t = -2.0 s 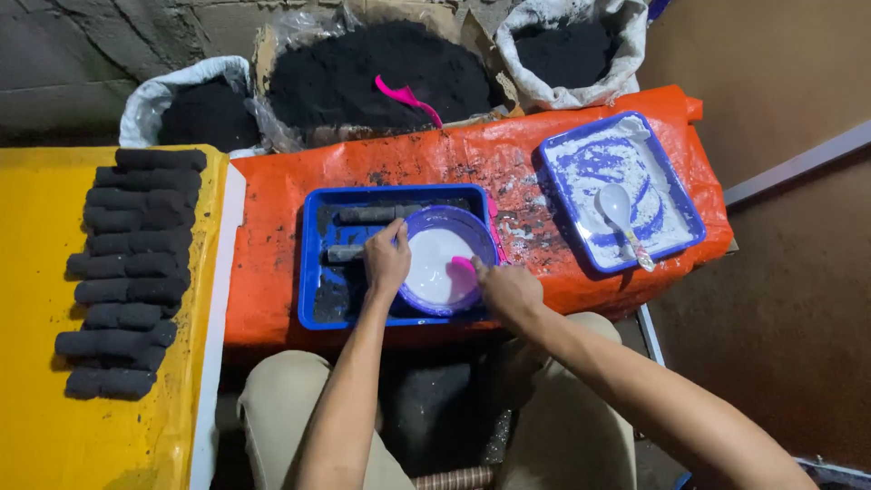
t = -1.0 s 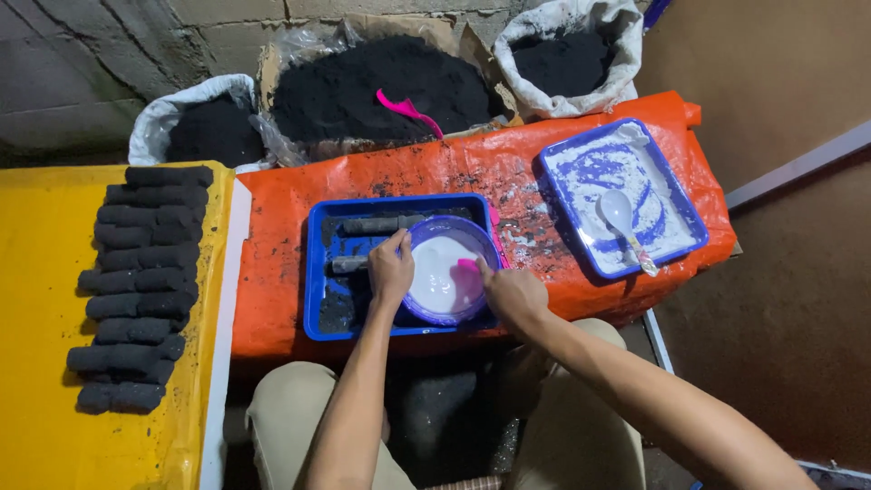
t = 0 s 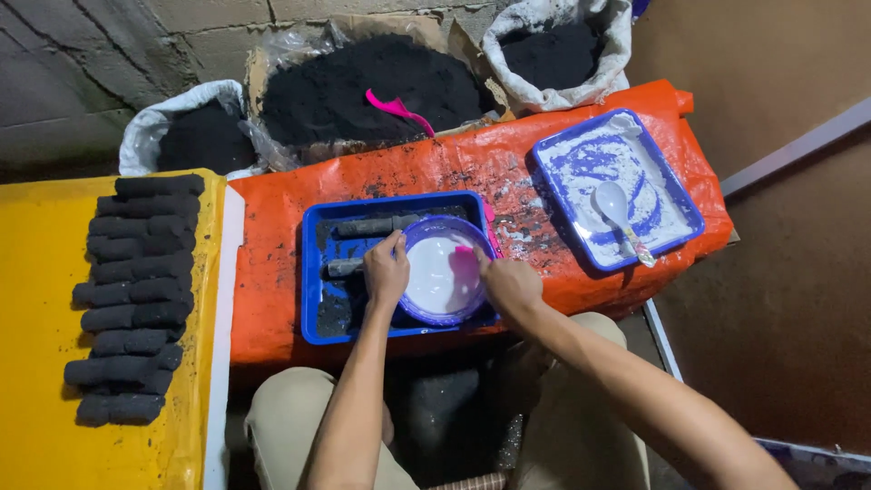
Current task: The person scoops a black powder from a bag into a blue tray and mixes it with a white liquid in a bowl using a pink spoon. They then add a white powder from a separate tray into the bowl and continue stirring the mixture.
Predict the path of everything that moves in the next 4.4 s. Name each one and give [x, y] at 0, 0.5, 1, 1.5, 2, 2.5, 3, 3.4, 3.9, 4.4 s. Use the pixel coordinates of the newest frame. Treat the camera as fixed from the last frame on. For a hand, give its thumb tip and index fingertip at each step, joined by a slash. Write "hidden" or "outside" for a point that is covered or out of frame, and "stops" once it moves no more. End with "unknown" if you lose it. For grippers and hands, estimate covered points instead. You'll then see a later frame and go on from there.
pink stirring spoon: [468, 256] [427, 270] [465, 256] [425, 268] [467, 261] [425, 271] [464, 247] [426, 262] [457, 233] [430, 278]
right hand: [495, 274]/[482, 257] [447, 283]/[438, 271] [493, 278]/[478, 254] [447, 281]/[439, 266] [494, 279]/[483, 266] [444, 280]/[438, 271] [498, 266]/[479, 247] [449, 272]/[441, 261] [488, 255]/[469, 236] [459, 286]/[443, 277]

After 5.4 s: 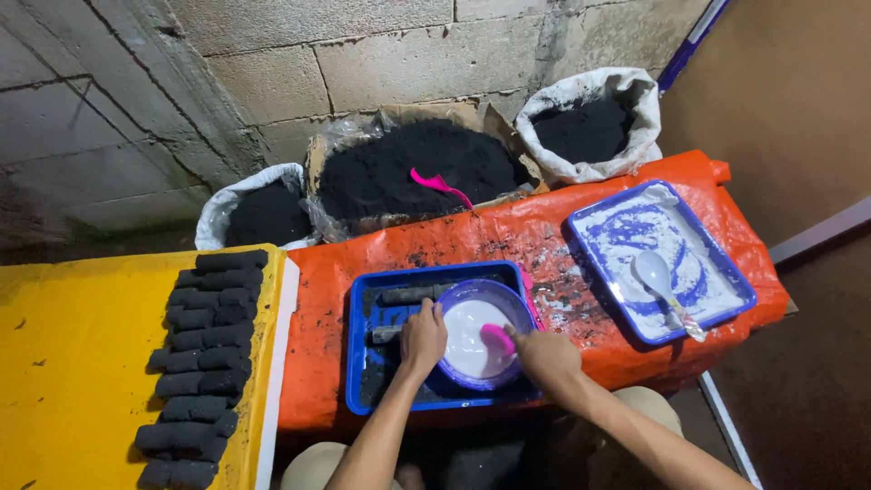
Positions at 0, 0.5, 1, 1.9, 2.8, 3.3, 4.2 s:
pink stirring spoon: [498, 338] [463, 335] [498, 312] [495, 304] [490, 303] [496, 345] [489, 354]
right hand: [528, 349]/[513, 341] [488, 346]/[474, 330] [531, 330]/[512, 307] [525, 334]/[508, 310] [519, 331]/[503, 309] [522, 356]/[514, 351] [519, 362]/[507, 353]

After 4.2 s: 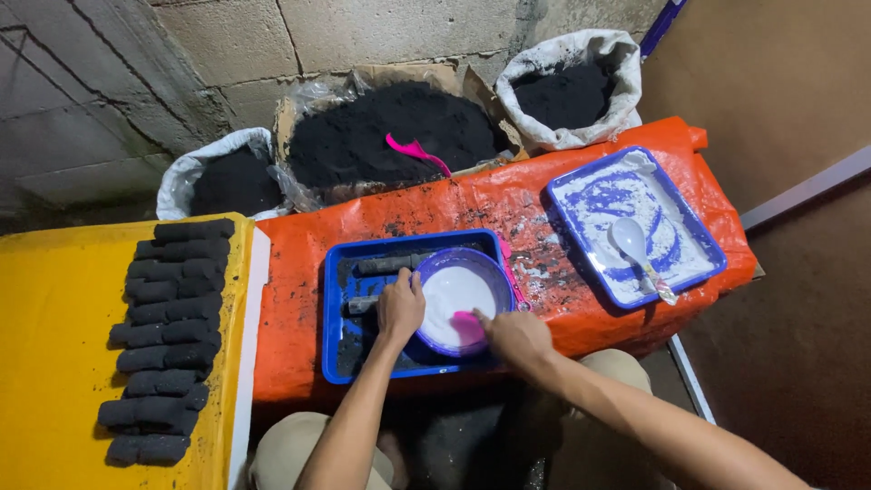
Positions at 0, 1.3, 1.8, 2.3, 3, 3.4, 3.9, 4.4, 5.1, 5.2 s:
purple bowl: [461, 301] [459, 303] [460, 301] [458, 301] [460, 300] [460, 303] [464, 302] [460, 303] [458, 287] [460, 281]
pink stirring spoon: [467, 323] [477, 294] [449, 320] [468, 270] [475, 297] [522, 280] [537, 255] [531, 264] stops
left hand: [418, 277]/[415, 282] [416, 278]/[413, 282] [417, 277]/[414, 284] [417, 277]/[414, 284] [417, 278]/[413, 285] [423, 287]/[404, 275] [458, 315]/[445, 314] [421, 313]/[397, 301] [415, 301]/[409, 301] [417, 296]/[410, 297]
right hand: [497, 330]/[485, 321] [504, 310]/[492, 294] [477, 334]/[461, 318] [489, 292]/[477, 274] [513, 320]/[486, 297] [537, 301]/[528, 279] [541, 271]/[549, 258] [537, 279]/[540, 269] [548, 292]/[553, 292] [553, 294]/[557, 293]

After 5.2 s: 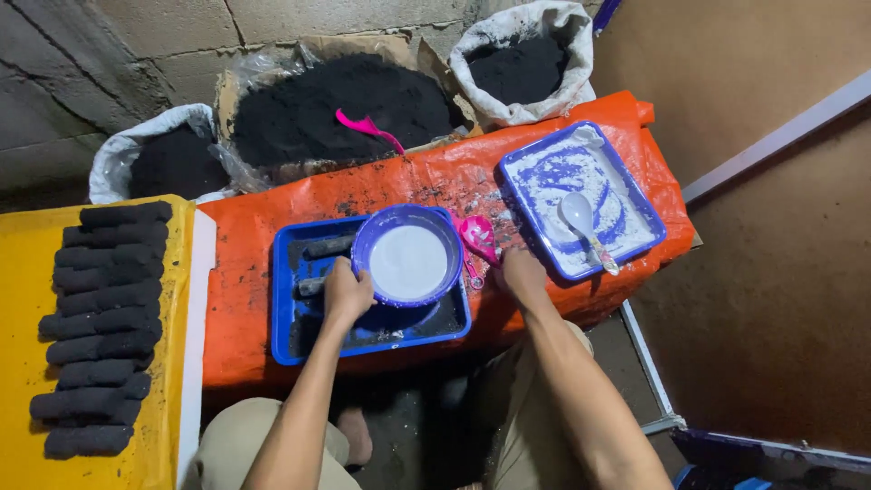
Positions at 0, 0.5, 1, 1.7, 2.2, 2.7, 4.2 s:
purple bowl: [407, 256] [470, 230] [504, 234] stops
pink stirring spoon: [480, 240] [541, 200] [540, 225] [521, 239] [497, 226] [510, 227] [510, 227]
pink powder scoop: [369, 128] [369, 128] [369, 128] [369, 128] [369, 128] [369, 128] [353, 55]
left hand: [362, 273]/[357, 274] [426, 250]/[421, 248] [461, 246]/[450, 238] [449, 249]/[435, 246] [359, 259]/[351, 252] [357, 235]/[348, 220] [361, 228]/[354, 219]
right hand: [501, 266]/[506, 265] [554, 233]/[551, 230] [560, 248]/[558, 252] [544, 255]/[545, 257] [508, 230]/[513, 217] [397, 152]/[397, 146] [378, 55]/[373, 56]

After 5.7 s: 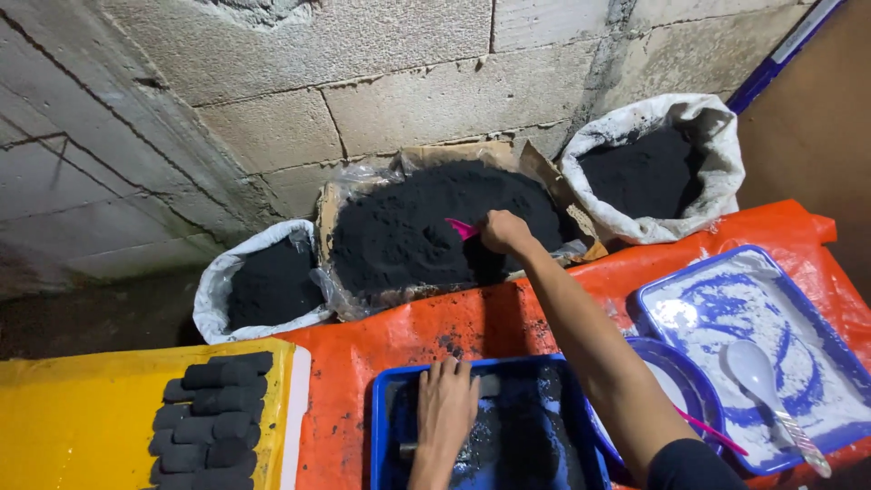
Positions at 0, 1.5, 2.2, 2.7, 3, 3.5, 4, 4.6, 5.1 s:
pink powder scoop: [465, 230] [545, 444] [546, 444] [537, 439] [545, 441] [543, 430] [543, 397] [564, 213] [546, 230]
short metal tube: [408, 451] [408, 451] [463, 453] [474, 459] [482, 450] [453, 429] hidden hidden hidden
left hand: [478, 378]/[467, 364] [457, 474]/[456, 436] [459, 469]/[456, 446] [461, 462]/[473, 457] [464, 463]/[484, 446] [450, 455]/[444, 433] [429, 447]/[418, 427] [453, 387]/[436, 376] [454, 379]/[441, 374]
right hand: [484, 230]/[484, 240] [583, 464]/[572, 455] [574, 479]/[568, 459] [562, 471]/[555, 452] [577, 472]/[567, 453] [572, 466]/[565, 444] [581, 428]/[569, 410] [586, 227]/[593, 230] [564, 235]/[565, 241]

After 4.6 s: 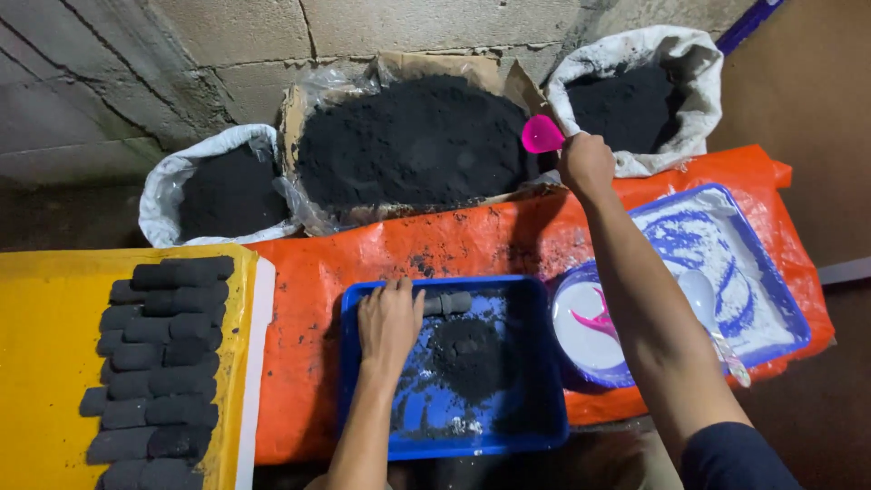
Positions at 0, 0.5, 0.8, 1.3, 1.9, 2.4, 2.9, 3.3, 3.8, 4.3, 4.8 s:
pink powder scoop: [546, 135] [524, 155] [515, 159] [507, 161] [508, 317] [491, 344] [520, 178] [488, 152] [462, 155] [485, 162] [514, 274]
left hand: [422, 296]/[406, 286] [425, 288]/[411, 284] [424, 286]/[412, 285] [418, 287]/[408, 289] [425, 312]/[411, 310] [422, 325]/[413, 316] [423, 307]/[413, 305] [427, 297]/[419, 293] [430, 294]/[421, 292] [427, 297]/[418, 295] [424, 310]/[417, 308]
right hand: [566, 149]/[571, 155] [542, 160]/[541, 168] [527, 162]/[527, 167] [521, 165]/[516, 167] [533, 328]/[523, 323] [530, 373]/[517, 352] [550, 191]/[548, 192] [507, 163]/[509, 166] [472, 162]/[474, 163] [501, 167]/[494, 173] [542, 290]/[540, 297]

